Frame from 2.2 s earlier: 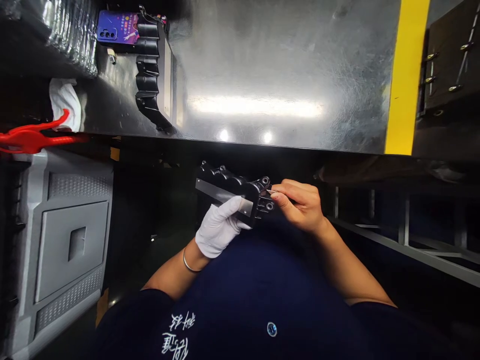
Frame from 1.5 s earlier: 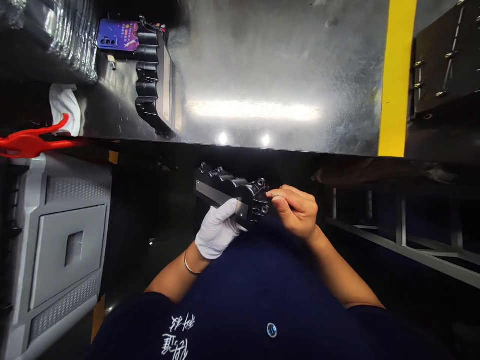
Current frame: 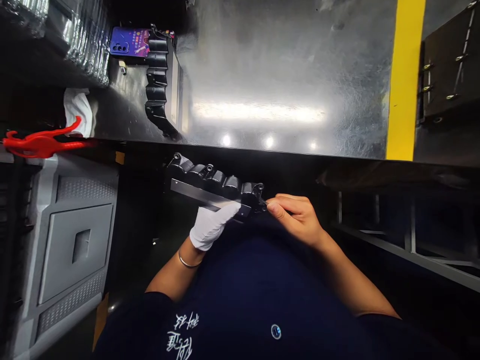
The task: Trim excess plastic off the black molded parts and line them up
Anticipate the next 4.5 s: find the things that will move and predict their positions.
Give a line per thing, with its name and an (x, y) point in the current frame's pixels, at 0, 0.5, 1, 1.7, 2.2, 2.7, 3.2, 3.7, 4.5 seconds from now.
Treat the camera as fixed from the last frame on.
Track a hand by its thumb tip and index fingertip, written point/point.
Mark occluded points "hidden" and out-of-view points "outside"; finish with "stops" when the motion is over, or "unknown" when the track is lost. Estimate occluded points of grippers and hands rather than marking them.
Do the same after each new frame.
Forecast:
black molded plastic part: (215, 189) (214, 193) (218, 189) (218, 191) (226, 189) (235, 197) (237, 197) (246, 203) (242, 232)
slim trimming knife: (267, 204) (266, 201) (269, 195) (268, 195) (272, 209) (275, 211) (277, 214) (296, 212) (267, 226)
left hand: (238, 205)/(233, 195) (241, 210)/(234, 207) (241, 197)/(237, 183) (244, 198)/(235, 180) (246, 202)/(245, 193) (248, 204)/(251, 198) (248, 203)/(252, 196) (241, 194)/(251, 203) (247, 189)/(248, 205)
right hand: (268, 205)/(265, 216) (266, 202)/(264, 212) (273, 197)/(268, 201) (268, 198)/(265, 203) (266, 217)/(278, 225) (268, 218)/(279, 218) (272, 225)/(289, 230) (267, 228)/(257, 209) (250, 230)/(247, 228)

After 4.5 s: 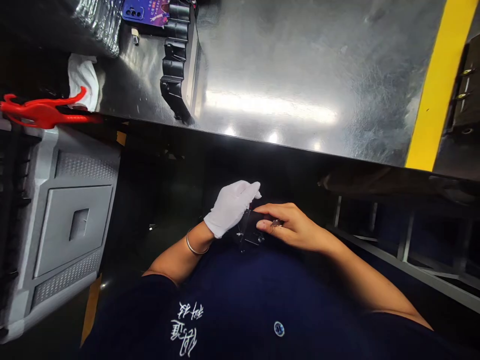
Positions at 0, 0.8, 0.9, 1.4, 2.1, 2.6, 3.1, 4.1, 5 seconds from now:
black molded plastic part: (251, 226) (253, 214) (255, 215) (258, 219) (261, 215) (262, 214) (260, 213) (263, 215) (264, 206)
slim trimming knife: (277, 223) (281, 199) (281, 204) (279, 214) (281, 200) (278, 203) (282, 208) (293, 228) (284, 204)
left hand: (260, 183)/(258, 199) (255, 180)/(264, 192) (255, 182)/(263, 192) (261, 188)/(265, 194) (258, 183)/(260, 198) (258, 181)/(258, 198) (256, 177)/(255, 194) (259, 179)/(257, 196) (260, 179)/(247, 201)
right hand: (260, 224)/(256, 223) (283, 203)/(270, 191) (285, 208)/(270, 194) (282, 217)/(267, 201) (286, 200)/(279, 209) (281, 204)/(277, 215) (287, 207)/(281, 216) (292, 230)/(291, 238) (274, 215)/(286, 210)

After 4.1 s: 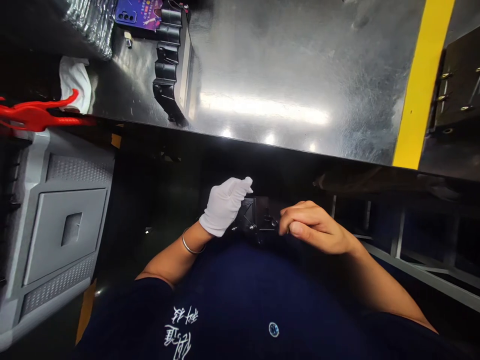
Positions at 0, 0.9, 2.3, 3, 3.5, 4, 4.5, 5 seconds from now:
black molded plastic part: (256, 215) (257, 206) (250, 202) (261, 202) (276, 141) (249, 63) (238, 28) (238, 28)
black molded plastic part: hidden hidden hidden hidden hidden hidden outside (288, 132)
black molded plastic part: (173, 64) (173, 64) (173, 64) (173, 64) (173, 64) (194, 45) (214, 28) (214, 28)
slim trimming knife: (285, 226) (277, 203) (272, 201) (296, 214) (283, 192) (264, 35) (290, 107) (314, 176)
left hand: (251, 179)/(250, 196) (252, 179)/(241, 201) (247, 170)/(244, 193) (254, 174)/(244, 194) (240, 100)/(245, 111) unknown
right hand: (283, 228)/(283, 236) (267, 214)/(279, 209) (276, 201)/(273, 210) (289, 226)/(285, 226) (260, 180)/(282, 138) (240, 36)/(251, 29) outside (305, 164)/(302, 154)

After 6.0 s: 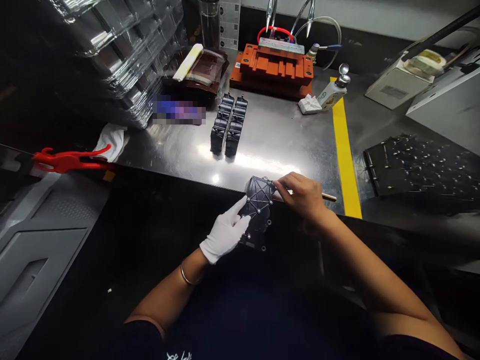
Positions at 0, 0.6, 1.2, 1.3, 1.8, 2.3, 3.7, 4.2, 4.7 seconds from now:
black molded plastic part: (257, 212) (256, 209) (256, 210) (256, 210) (256, 210) (257, 208) (223, 224) hidden hidden
slim trimming knife: (301, 192) (301, 205) (302, 209) (303, 209) (304, 211) (303, 216) (273, 227) (249, 249) (280, 237)
left hand: (251, 217)/(244, 196) (250, 216)/(243, 196) (250, 217)/(243, 195) (250, 217)/(243, 195) (250, 217)/(243, 195) (251, 216)/(243, 195) (228, 232)/(221, 216) unknown
right hand: (276, 180)/(280, 186) (277, 200)/(281, 206) (278, 201)/(281, 206) (278, 201)/(281, 206) (281, 203)/(282, 207) (280, 205)/(281, 211) (268, 237)/(261, 226) (248, 252)/(244, 245) (258, 236)/(256, 218)

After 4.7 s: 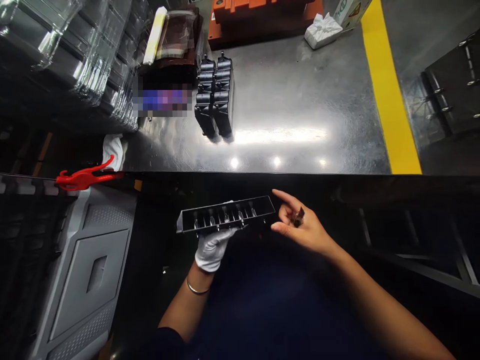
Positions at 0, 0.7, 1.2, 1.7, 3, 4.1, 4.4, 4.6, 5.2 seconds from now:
black molded plastic part: hidden (211, 201) (212, 200) (203, 216) hidden (244, 244) (245, 255) (245, 244) (252, 234)
slim trimming knife: (297, 217) (264, 211) (264, 207) (255, 215) (270, 235) (295, 210) (299, 205) (286, 198) (296, 210)
right hand: (269, 219)/(267, 200) (267, 216)/(259, 213) (261, 214)/(260, 202) (254, 219)/(249, 225) (272, 236)/(262, 231) (291, 218)/(284, 215) (288, 220)/(281, 217) (285, 200)/(280, 201) (279, 207)/(276, 211)

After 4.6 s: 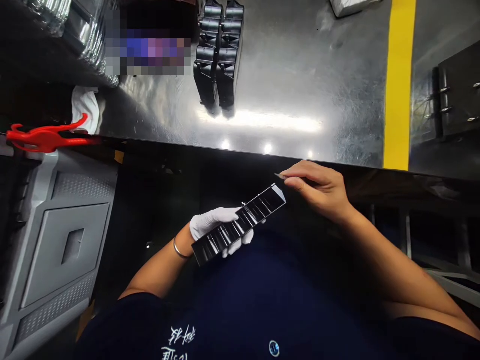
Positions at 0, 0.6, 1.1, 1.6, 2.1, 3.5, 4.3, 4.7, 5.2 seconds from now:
black molded plastic part: (239, 223) (245, 214) (257, 191) (258, 200) (263, 207) (264, 219) (258, 214) (260, 212) (232, 187)
slim trimming knife: (287, 180) (293, 194) (297, 190) (292, 196) (307, 209) (301, 218) (289, 212) (293, 202) (267, 201)
left hand: (241, 219)/(260, 226) (255, 218)/(255, 207) (261, 213)/(248, 178) (259, 219)/(244, 183) (261, 229)/(255, 194) (253, 222)/(262, 210) (256, 214)/(259, 202) (260, 219)/(262, 201) (237, 189)/(241, 185)
right hand: (286, 182)/(279, 183) (276, 189)/(272, 193) (284, 192)/(287, 197) (282, 209)/(293, 201) (281, 220)/(306, 219) (295, 226)/(323, 234) (276, 234)/(292, 215) (274, 218)/(276, 209) (259, 196)/(258, 193)

